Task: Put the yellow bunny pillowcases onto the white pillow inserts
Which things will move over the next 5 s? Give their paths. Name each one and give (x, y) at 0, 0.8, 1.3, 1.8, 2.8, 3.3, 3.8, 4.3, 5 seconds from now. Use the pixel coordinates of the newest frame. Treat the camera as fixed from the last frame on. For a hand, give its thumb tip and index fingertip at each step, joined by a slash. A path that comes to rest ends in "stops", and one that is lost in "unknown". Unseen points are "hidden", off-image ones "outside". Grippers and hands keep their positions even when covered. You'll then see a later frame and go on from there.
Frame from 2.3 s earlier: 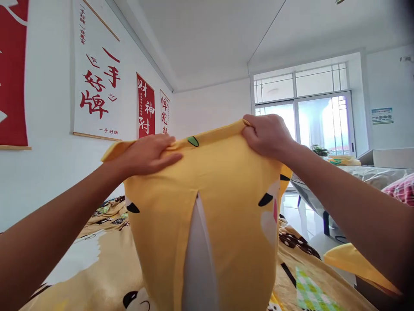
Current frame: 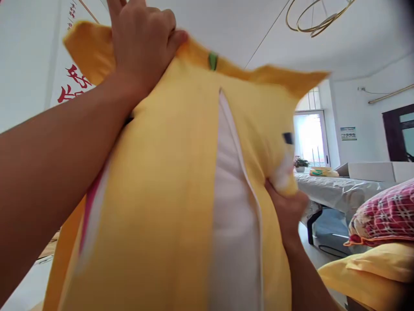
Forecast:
white pillow in yellow bunny pillowcase: (188, 194) (179, 287) (180, 303) (182, 300) (194, 290) (198, 286) (200, 286) (218, 273) (225, 245)
left hand: (189, 21)/(182, 32) outside outside outside (158, 285)/(163, 288) (158, 300)/(167, 307) unknown
right hand: (260, 180)/(258, 184) outside outside outside outside (201, 305)/outside (198, 302)/outside (238, 281)/(252, 297) (254, 279)/(252, 269)

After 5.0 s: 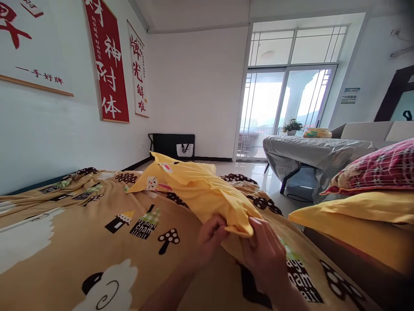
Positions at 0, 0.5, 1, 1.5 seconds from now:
white pillow in yellow bunny pillowcase: (219, 200) (219, 211) (221, 236) (216, 233)
left hand: (223, 223)/(223, 234) (162, 222)/(159, 233) (176, 211)/(145, 160) (172, 165)/(162, 164)

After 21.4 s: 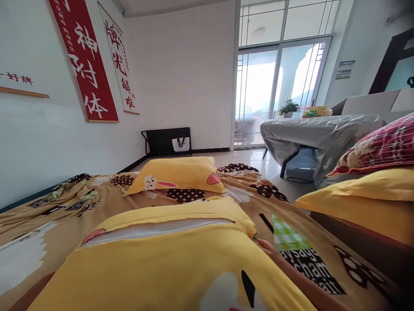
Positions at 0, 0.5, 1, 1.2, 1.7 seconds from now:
white pillow in yellow bunny pillowcase: hidden (170, 242) (172, 241) (181, 243) (181, 243)

